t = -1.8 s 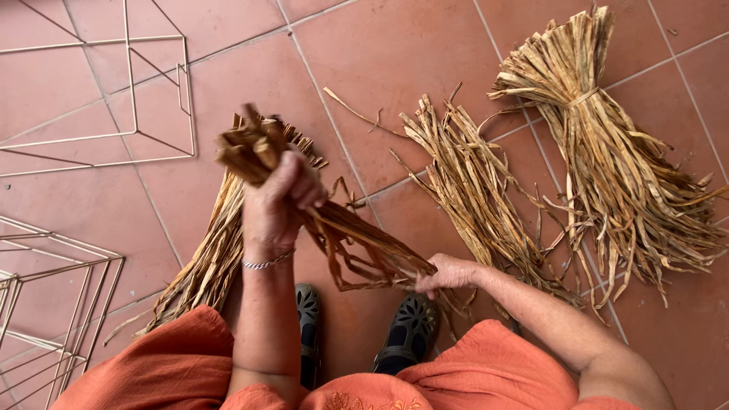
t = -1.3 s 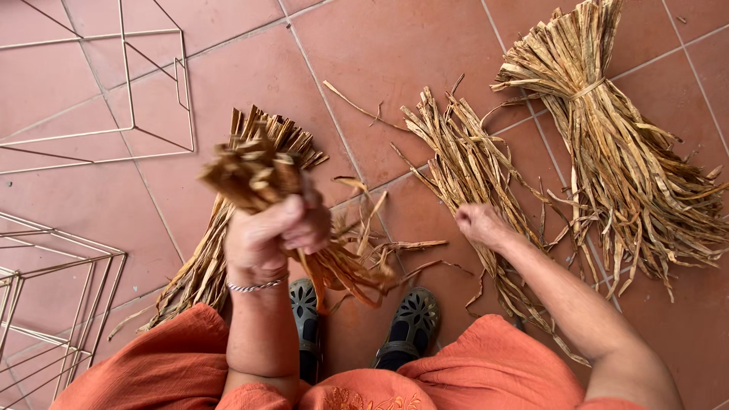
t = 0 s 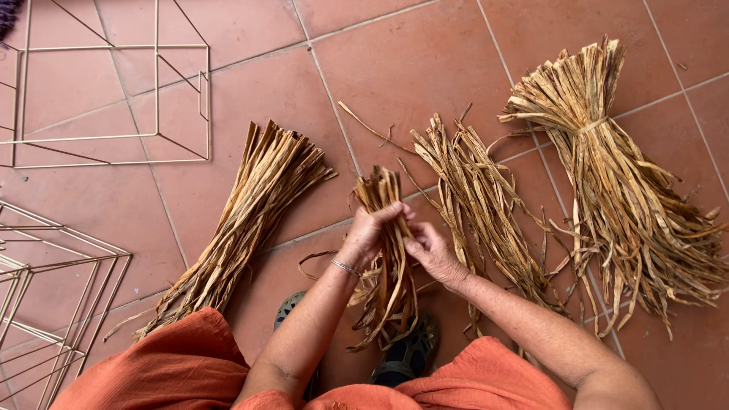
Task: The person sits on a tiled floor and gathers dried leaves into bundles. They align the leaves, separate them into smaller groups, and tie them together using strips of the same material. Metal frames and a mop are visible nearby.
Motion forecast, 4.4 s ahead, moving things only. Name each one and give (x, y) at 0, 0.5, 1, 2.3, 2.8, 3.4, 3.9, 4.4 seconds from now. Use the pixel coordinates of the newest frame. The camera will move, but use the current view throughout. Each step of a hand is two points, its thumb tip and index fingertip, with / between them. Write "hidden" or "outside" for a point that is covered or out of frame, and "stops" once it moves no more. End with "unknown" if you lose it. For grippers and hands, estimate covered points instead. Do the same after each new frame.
bunch of dried leaves: (390, 251) (324, 226) (249, 235) (398, 167) (348, 117) (166, 159) outside (135, 290)
left hand: (397, 201)/(399, 204) (305, 163)/(306, 166) (60, 299)/(100, 278) (444, 185)/(429, 160) (409, 74)/(400, 81) outside outside (179, 228)/(159, 220)
right hand: (406, 242)/(407, 231) (446, 319)/(449, 316) (483, 332)/(482, 320) (383, 209)/(395, 193) (362, 237)/(374, 220) (375, 241)/(374, 232) (393, 230)/(391, 228) (381, 257)/(380, 253)

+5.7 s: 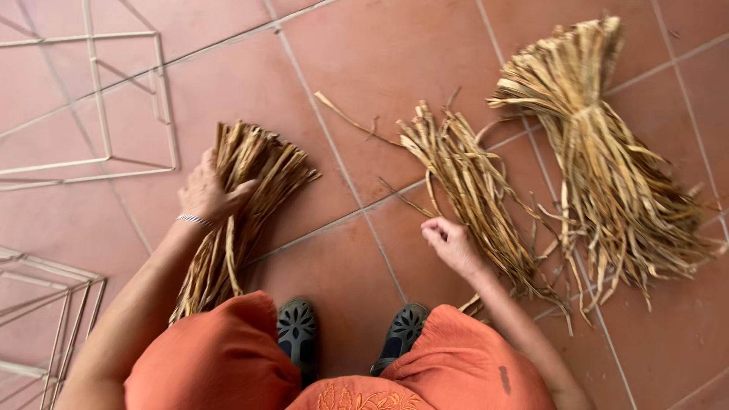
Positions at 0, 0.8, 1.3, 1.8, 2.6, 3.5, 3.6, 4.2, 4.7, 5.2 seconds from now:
bunch of dried leaves: hidden hidden hidden hidden (492, 205) (445, 228) (446, 232) (444, 234) (429, 236) (381, 227)
single dried leaf strip: (416, 207) (416, 207) (421, 235) (370, 200) (385, 221) (359, 269) (359, 269) (359, 269) (359, 269) hidden
left hand: (253, 186)/(213, 148) (405, 219)/(402, 208) (423, 220)/(428, 221) (347, 181)/(351, 182) (421, 232)/(425, 224) (445, 242)/(448, 247) (446, 252)/(447, 248) (439, 233)/(438, 222) (426, 214)/(441, 210) (318, 162)/(329, 169)
right hand: (427, 232)/(426, 229) (443, 221)/(460, 201) (432, 251)/(440, 251) (469, 235)/(461, 230) (501, 211)/(491, 208) (441, 224)/(427, 223) (448, 220)/(430, 222) (441, 227)/(428, 223) (423, 233)/(420, 252) (420, 250)/(419, 274)

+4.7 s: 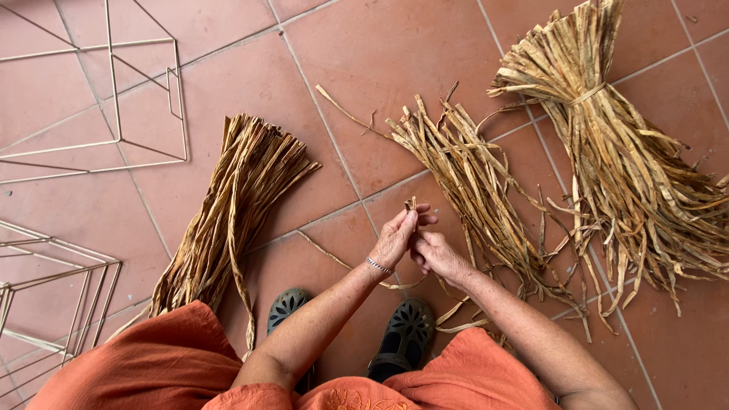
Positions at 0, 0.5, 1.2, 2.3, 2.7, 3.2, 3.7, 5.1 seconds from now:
bunch of dried leaves: (417, 233) (368, 226) (383, 249) (391, 224) (360, 217) (357, 239) (371, 240) (400, 227)
left hand: (411, 211)/(427, 208) (308, 164)/(318, 170) (363, 189)/(370, 190) (364, 186)/(377, 189) (262, 142)/(283, 151) (332, 154)/(347, 165) (383, 186)/(378, 183) (385, 183)/(404, 189)
right hand: (412, 232)/(411, 250) (407, 248)/(407, 271) (437, 188)/(454, 171) (404, 240)/(404, 232) (467, 253)/(470, 247) (481, 204)/(480, 207) (467, 165)/(480, 156) (421, 236)/(415, 225)

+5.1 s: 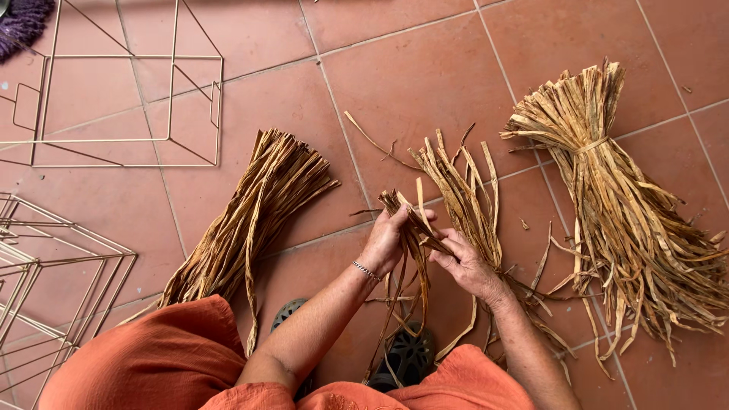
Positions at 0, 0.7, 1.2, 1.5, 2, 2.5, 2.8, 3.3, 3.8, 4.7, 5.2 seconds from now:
bunch of dried leaves: (412, 245) (417, 251) (419, 259) (415, 266) (422, 281) (408, 248) (405, 258) (402, 269) (406, 268) (410, 266) (412, 271)
left hand: (402, 203)/(419, 210) (422, 216)/(428, 214) (434, 234)/(438, 227) (431, 235)/(434, 230) (438, 249)/(443, 257) (408, 206)/(406, 190) (394, 195)/(401, 204) (408, 213)/(403, 213) (415, 209)/(419, 209) (418, 214)/(415, 213) (426, 222)/(422, 220)
right hand: (432, 256)/(426, 246) (439, 255)/(434, 268) (447, 244)/(445, 243) (441, 257)/(443, 241) (422, 230)/(412, 207) (399, 265)/(399, 266) (402, 280)/(402, 262) (462, 200)/(501, 187) (479, 210)/(477, 211) (447, 241)/(441, 240) (440, 246)/(437, 244)

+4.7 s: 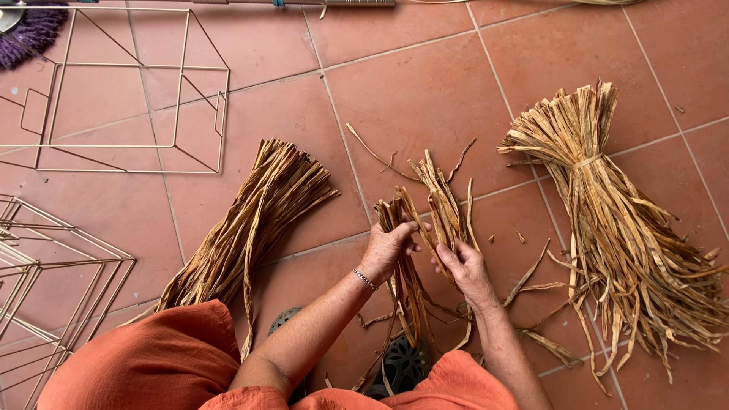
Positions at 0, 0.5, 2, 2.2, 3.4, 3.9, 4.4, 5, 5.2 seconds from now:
bunch of dried leaves: (404, 273) (406, 278) (410, 270) (411, 271) (354, 238) (397, 264) (395, 259) (384, 264) (387, 265)
loose pile of dried leaves: (450, 216) (450, 216) (450, 216) (450, 216) (450, 216) (450, 216) (450, 216) (469, 214) (474, 230)
left hand: (414, 222)/(410, 220) (421, 230)/(417, 228) (412, 221)/(421, 222) (414, 221)/(424, 221) (338, 189)/(348, 178) (410, 200)/(416, 202) (404, 200)/(408, 204) (397, 202)/(392, 211) (403, 200)/(394, 206)
right hand: (442, 249)/(436, 249) (435, 254)/(431, 252) (430, 250)/(420, 253) (429, 248)/(419, 253) (492, 244)/(494, 243) (455, 242)/(460, 242) (430, 228)/(435, 219) (452, 207)/(463, 205) (464, 200)/(462, 201)

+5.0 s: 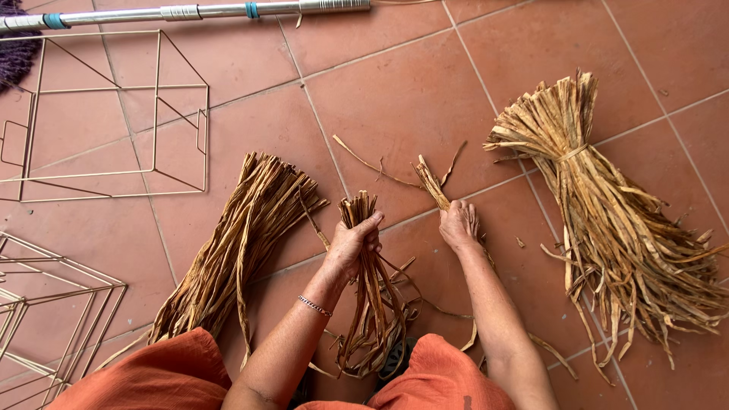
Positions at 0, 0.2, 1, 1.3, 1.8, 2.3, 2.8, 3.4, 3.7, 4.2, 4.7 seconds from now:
bunch of dried leaves: (370, 279) (373, 280) (350, 250) (352, 258) (345, 250) (341, 255) (339, 248) (337, 243) (341, 245) (360, 242) (226, 215)
loose pile of dried leaves: (458, 219) (462, 235) (415, 204) (405, 200) (426, 220) (418, 243) (417, 231) (415, 229) (407, 227) hidden hidden
left hand: (379, 215)/(375, 224) (384, 213)/(376, 219) (378, 197)/(388, 186) (374, 205)/(385, 206) (347, 186)/(357, 192) (355, 196)/(353, 190) (351, 193)/(361, 179) (342, 181)/(360, 175) (345, 184)/(362, 179) (380, 230)/(385, 185) (206, 145)/(215, 171)
right hand: (441, 212)/(452, 209) (450, 206)/(449, 207) (409, 209)/(410, 208) (392, 218)/(397, 205) (417, 212)/(411, 217) (386, 237)/(389, 237) (409, 219)/(399, 213) (401, 218)/(389, 208) (382, 221)/(377, 223) (378, 242)/(376, 215) (463, 196)/(464, 191)

